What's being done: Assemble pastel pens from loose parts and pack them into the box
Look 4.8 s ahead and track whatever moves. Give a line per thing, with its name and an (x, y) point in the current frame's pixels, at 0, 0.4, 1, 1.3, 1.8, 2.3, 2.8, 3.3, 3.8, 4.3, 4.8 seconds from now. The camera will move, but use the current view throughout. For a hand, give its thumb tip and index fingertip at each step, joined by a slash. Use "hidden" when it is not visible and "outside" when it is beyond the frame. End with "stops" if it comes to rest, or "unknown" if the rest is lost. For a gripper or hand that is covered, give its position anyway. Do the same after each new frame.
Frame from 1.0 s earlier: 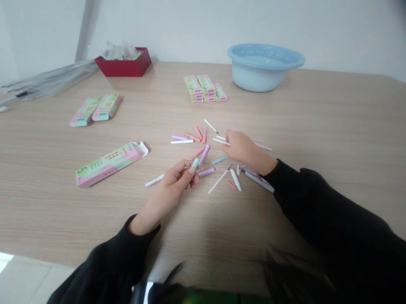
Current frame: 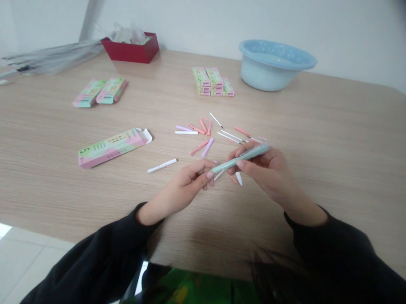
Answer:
mint green tapered pen grip section: (220, 168) (219, 170) (208, 174) (204, 175) (194, 162) (176, 148) (182, 150) (184, 153) (180, 151) (194, 163) (204, 166)
mint green pen upper barrel: (251, 154) (254, 158) (248, 164) (242, 172) (236, 176) (230, 148) (222, 145) stops
white ink refill: (219, 176) (219, 176) (219, 176) (219, 176) (219, 176) (219, 176) (219, 176) (219, 174) (216, 167) (223, 169) (234, 178)
left hand: (215, 173)/(220, 180) (215, 174)/(222, 178) (215, 175)/(222, 174) (216, 178)/(220, 174) (203, 161)/(202, 166) (180, 146)/(179, 151) (186, 143)/(184, 150) (188, 145)/(187, 152) (182, 142)/(184, 150) (212, 164)/(213, 165) (226, 165)/(220, 178)
right hand: (235, 163)/(238, 160) (239, 166)/(243, 162) (237, 172)/(239, 168) (232, 178)/(234, 173) (234, 181)/(233, 185) (234, 150)/(227, 151) (224, 149)/(219, 145) (232, 161)/(229, 163) (231, 158)/(229, 163) (237, 165)/(236, 173) (235, 182)/(225, 180)

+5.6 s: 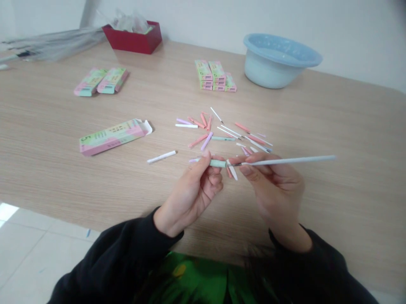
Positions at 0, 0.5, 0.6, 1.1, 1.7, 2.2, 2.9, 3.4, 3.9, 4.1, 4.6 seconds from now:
mint green tapered pen grip section: (214, 163) (219, 168) (220, 168) (227, 172) (234, 177) (229, 177) (192, 175) hidden hidden hidden hidden
white ink refill: hidden (294, 155) (293, 156) hidden (259, 166) (241, 172) (213, 156) (196, 165) (192, 165) (190, 165) (195, 162)
left hand: (209, 151)/(220, 161) (219, 157)/(231, 161) (219, 158)/(233, 161) (233, 171)/(234, 170) (241, 180)/(245, 177) (237, 176)/(243, 179) (212, 164)/(207, 179) (197, 174)/(193, 191) (192, 173)/(187, 190) (190, 174)/(186, 188) (192, 173)/(191, 187)
right hand: (238, 167)/(245, 164) (245, 164)/(249, 160) (245, 165)/(248, 161) (247, 167)/(250, 163) (248, 164)/(234, 168) (238, 167)/(230, 181) (240, 158)/(225, 164) (285, 150)/(277, 151) (265, 139)/(258, 143) (241, 133)/(232, 137) (225, 139)/(221, 143)

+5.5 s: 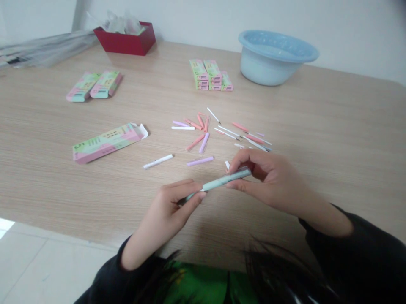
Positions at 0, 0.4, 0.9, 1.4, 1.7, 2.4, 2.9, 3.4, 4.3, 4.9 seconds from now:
mint green tapered pen grip section: (192, 195) (195, 192) (198, 196) (211, 188) (218, 177) (218, 183) (216, 184) (207, 180) (210, 182) (217, 170)
mint green pen upper barrel: (227, 179) (228, 181) (234, 186) (246, 187) (248, 180) (237, 188) (239, 187) (236, 186) (238, 190) (240, 184)
left hand: (205, 193)/(210, 199) (207, 195)/(210, 202) (208, 200)/(210, 199) (219, 189)/(222, 187) (222, 179)/(228, 176) (220, 186)/(220, 184) (217, 180)/(215, 191) (219, 185)/(216, 185) (218, 182)/(215, 193) (145, 140)/(128, 112)
right hand: (227, 182)/(232, 178) (230, 185)/(232, 180) (238, 189)/(234, 186) (246, 187)/(245, 191) (243, 185)/(244, 183) (240, 190)/(240, 200) (240, 193)/(231, 187) (240, 193)/(230, 189) (236, 196)/(225, 193) (242, 191)/(233, 191)

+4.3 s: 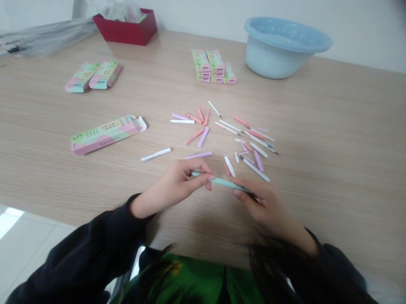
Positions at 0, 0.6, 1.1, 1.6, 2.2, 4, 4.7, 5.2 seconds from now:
mint green tapered pen grip section: (207, 177) (215, 166) (227, 171) (229, 139) (237, 33) hidden (251, 126) (248, 116)
mint green pen upper barrel: (235, 187) (238, 179) (275, 177) (259, 160) (228, 129) hidden (253, 152) (243, 143)
white ink refill: hidden hidden hidden hidden (222, 179) hidden (239, 170) (223, 152)
open pink and green pen box: (107, 134) (107, 134) (114, 131) (122, 148) (186, 176) (183, 185) stops
left hand: (215, 177)/(211, 188) (140, 131)/(122, 102) (131, 140)/(118, 126) (145, 167)/(133, 134) (200, 183)/(181, 159) (122, 138)/(124, 127) (175, 132)/(171, 135) (232, 166)/(226, 178)
right hand: (234, 192)/(223, 189) (240, 188)/(231, 187) (259, 182)/(256, 176) unknown

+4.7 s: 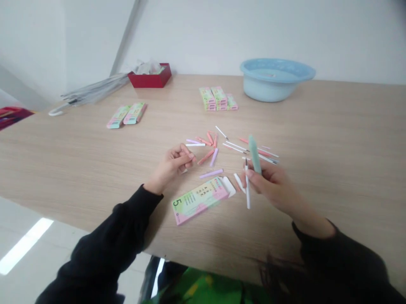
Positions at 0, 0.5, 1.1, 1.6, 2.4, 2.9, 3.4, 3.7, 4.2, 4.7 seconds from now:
mint green tapered pen grip section: (253, 149) (250, 140) (225, 160) (242, 169) (250, 170) (245, 166) (250, 170) (251, 170) (247, 166) (248, 164)
mint green pen upper barrel: (257, 169) (249, 161) (229, 188) (222, 195) (228, 185) (229, 180) (231, 182) (225, 186) (228, 179) (228, 181)
white ink refill: (247, 184) (234, 170) (217, 164) (221, 169) (218, 167) (216, 169) (218, 169) (216, 165) (214, 166) (212, 169)
left hand: (193, 155)/(190, 158) (242, 181)/(238, 192) (229, 170)/(233, 185) (233, 180)/(233, 196) (229, 177)/(224, 197) (226, 179)/(226, 194) (227, 179)/(223, 195) (229, 177)/(221, 195) (225, 176)/(219, 194) (225, 177)/(220, 196)
right hand: (246, 171)/(247, 182) (237, 161)/(239, 173) (219, 180)/(222, 196) (235, 165)/(239, 178) (242, 173)/(244, 167) (241, 173)/(239, 171) (239, 177)/(237, 170) (243, 177)/(246, 164) (238, 172)/(242, 172) (241, 172)/(244, 167)

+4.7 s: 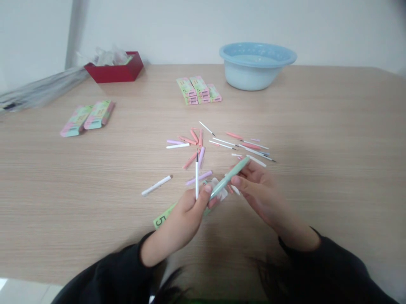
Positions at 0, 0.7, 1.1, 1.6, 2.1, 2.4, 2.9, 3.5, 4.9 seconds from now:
mint green tapered pen grip section: (239, 167) (244, 169) (255, 156) (248, 163) (242, 167) stops
mint green pen upper barrel: (218, 189) (217, 190) (161, 153) (159, 163) (160, 162) (163, 165) (160, 167) stops
white ink refill: (197, 177) (199, 177) (152, 147) (162, 164) (169, 169) stops
open pink and green pen box: (184, 209) (184, 209) (184, 209) (184, 209) (184, 209) (184, 209) (184, 209) (184, 209) (200, 201)
left hand: (214, 185)/(211, 209) (213, 187)/(209, 211) (159, 159)/(157, 172) (160, 169)/(157, 167) (156, 162)/(157, 160) (159, 158)/(161, 157) (199, 134)/(205, 124) (197, 144)/(202, 134) (193, 224)/(192, 193)
right hand: (232, 179)/(235, 170) (237, 177)/(234, 165) (255, 163)/(248, 157) (249, 166)/(244, 161) (250, 160)/(247, 158) (225, 133)/(216, 135) (259, 126)/(249, 128) (263, 136)/(254, 138) (317, 235)/(295, 226)

